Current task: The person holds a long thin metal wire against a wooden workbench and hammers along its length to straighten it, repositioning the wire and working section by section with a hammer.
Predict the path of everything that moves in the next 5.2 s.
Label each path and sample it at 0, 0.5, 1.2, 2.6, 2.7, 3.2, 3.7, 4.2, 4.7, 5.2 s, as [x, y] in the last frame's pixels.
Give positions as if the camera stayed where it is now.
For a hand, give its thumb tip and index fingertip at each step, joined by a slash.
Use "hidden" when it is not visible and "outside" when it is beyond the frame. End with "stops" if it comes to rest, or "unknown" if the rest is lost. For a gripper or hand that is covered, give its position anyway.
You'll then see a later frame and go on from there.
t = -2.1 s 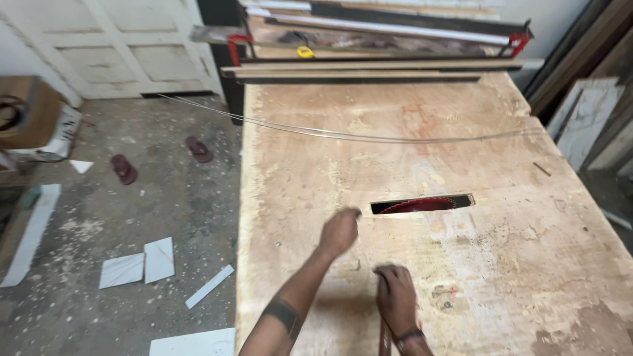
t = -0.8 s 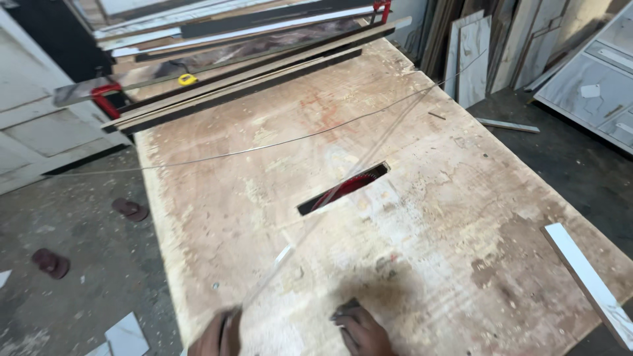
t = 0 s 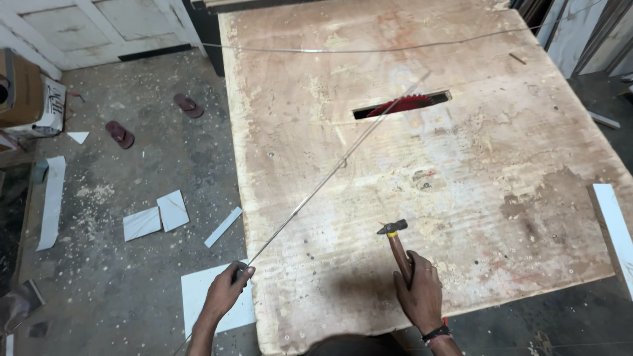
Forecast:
wooden-handled hammer: [404, 267] [404, 268] [375, 264] [389, 273] [389, 276] [390, 272] [387, 273] [398, 274] [410, 275] [390, 260]
long thin metal wire: [277, 233] [267, 255] [289, 225] [255, 251] [247, 255] [257, 245] [246, 234] [258, 234] [225, 284] [228, 290]
left hand: [256, 268]/[248, 273] [239, 281]/[240, 286] [243, 255]/[248, 250] [237, 263]/[241, 254] [230, 268]/[233, 259] [248, 254]/[245, 254] [244, 256]/[242, 248] [250, 250]/[255, 236] [229, 281]/[231, 274] [234, 287]/[237, 280]
right hand: [396, 274]/[411, 251] [404, 289]/[418, 269] [367, 273]/[378, 262] [384, 280]/[388, 270] [384, 282]/[388, 272] [383, 282]/[387, 273] [373, 292]/[390, 272] [395, 304]/[412, 282] [408, 291]/[400, 283] [393, 277]/[386, 267]

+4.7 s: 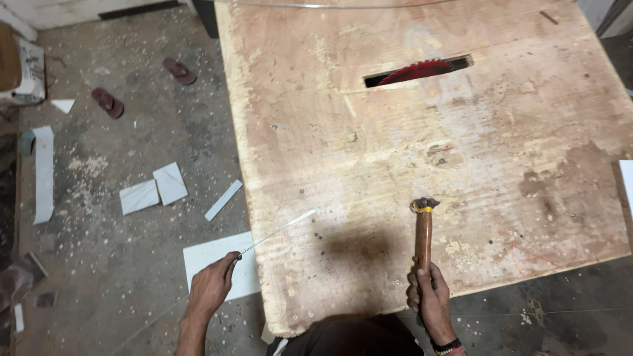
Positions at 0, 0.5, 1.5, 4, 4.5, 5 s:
wooden-handled hammer: [423, 253] [403, 239] [408, 218] [361, 235] [364, 238] [367, 240]
long thin metal wire: [229, 260] [232, 266] [234, 262] hidden hidden [281, 232]
right hand: [421, 270]/[412, 261] [407, 257]/[398, 246] [410, 238]/[411, 222] [362, 260]/[368, 250] [365, 262]/[371, 255] [368, 264]/[370, 242]

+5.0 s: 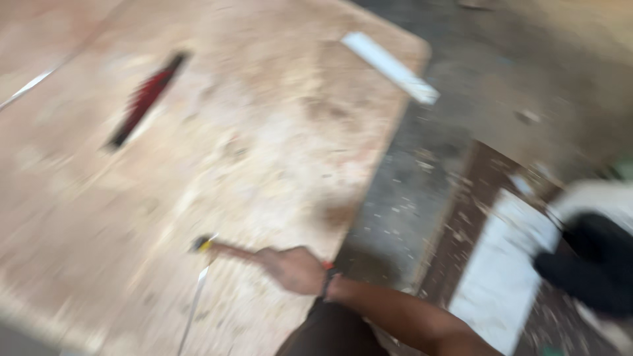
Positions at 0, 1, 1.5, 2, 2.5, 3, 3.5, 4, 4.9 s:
wooden-handled hammer: [247, 256] [273, 226] [268, 230] [273, 215] [281, 215] [261, 236] [256, 262] [265, 236] [266, 215]
long thin metal wire: [192, 316] outside outside outside outside outside outside outside outside
left hand: [184, 334]/[182, 327] outside outside outside outside outside outside outside outside
right hand: [266, 271]/[251, 255] [283, 238]/[278, 231] [280, 241]/[278, 228] [285, 228]/[278, 223] [296, 223]/[292, 210] [283, 244]/[278, 228] [273, 266]/[266, 250] [281, 242]/[276, 224] [284, 227]/[280, 211]

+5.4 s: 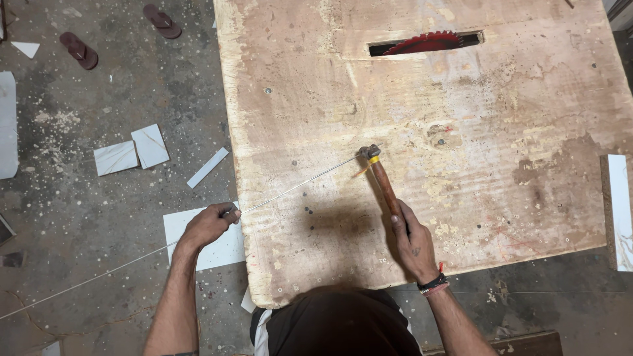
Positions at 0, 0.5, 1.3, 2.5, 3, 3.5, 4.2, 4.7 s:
wooden-handled hammer: [388, 194] [387, 195] [390, 196] [373, 217] [363, 218] [353, 213] [361, 214] [365, 221]
left hand: [241, 212]/[235, 211] [239, 211]/[235, 209] [243, 208]/[240, 223] [247, 218]/[241, 220] [242, 213]/[236, 210] [242, 211]/[238, 207] [244, 217]/[238, 217] [245, 217]/[236, 218]
right hand: [395, 215]/[398, 200] [396, 214]/[398, 200] [394, 213]/[397, 198] [378, 241]/[378, 226] [369, 238]/[372, 223] [365, 230]/[368, 214] [371, 234]/[373, 219] [373, 240]/[375, 223]

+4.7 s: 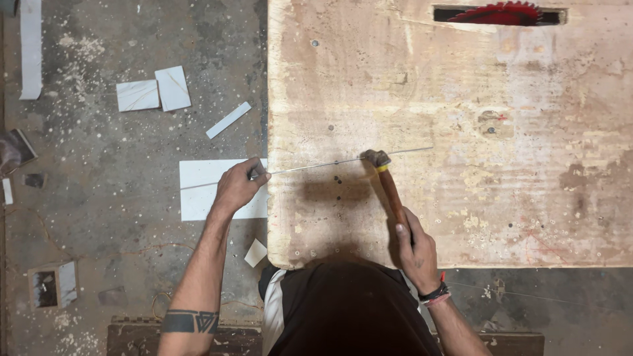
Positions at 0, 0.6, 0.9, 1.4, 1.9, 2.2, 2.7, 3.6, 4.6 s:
wooden-handled hammer: [394, 201] [407, 204] [384, 205] [353, 200] [331, 193] [328, 195] [353, 200] [414, 190] [428, 189]
right hand: [400, 222]/[403, 205] [412, 224]/[416, 208] [393, 226]/[396, 208] [364, 220]/[366, 197] [344, 214]/[345, 195] [345, 214]/[342, 197] [369, 223]/[368, 208] [419, 212]/[422, 197] [431, 210]/[431, 197]

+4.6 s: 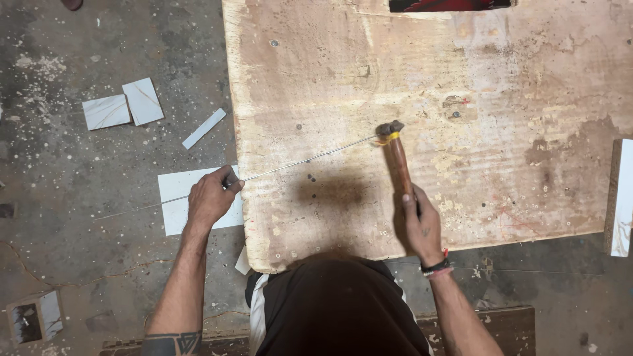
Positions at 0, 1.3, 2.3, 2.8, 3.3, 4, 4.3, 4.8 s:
wooden-handled hammer: [403, 176] [393, 183] [390, 176] [389, 180] [426, 182] stops
long thin metal wire: [228, 186] [228, 184] [225, 182] [227, 180] [233, 181] [258, 165] [257, 169] [254, 164]
right hand: [407, 197]/[408, 184] [401, 201]/[403, 190] [396, 193]/[398, 182] [397, 196]/[399, 185] [318, 181]/[315, 176] [325, 128]/[325, 134] [405, 109]/[405, 106] [409, 193]/[437, 182]

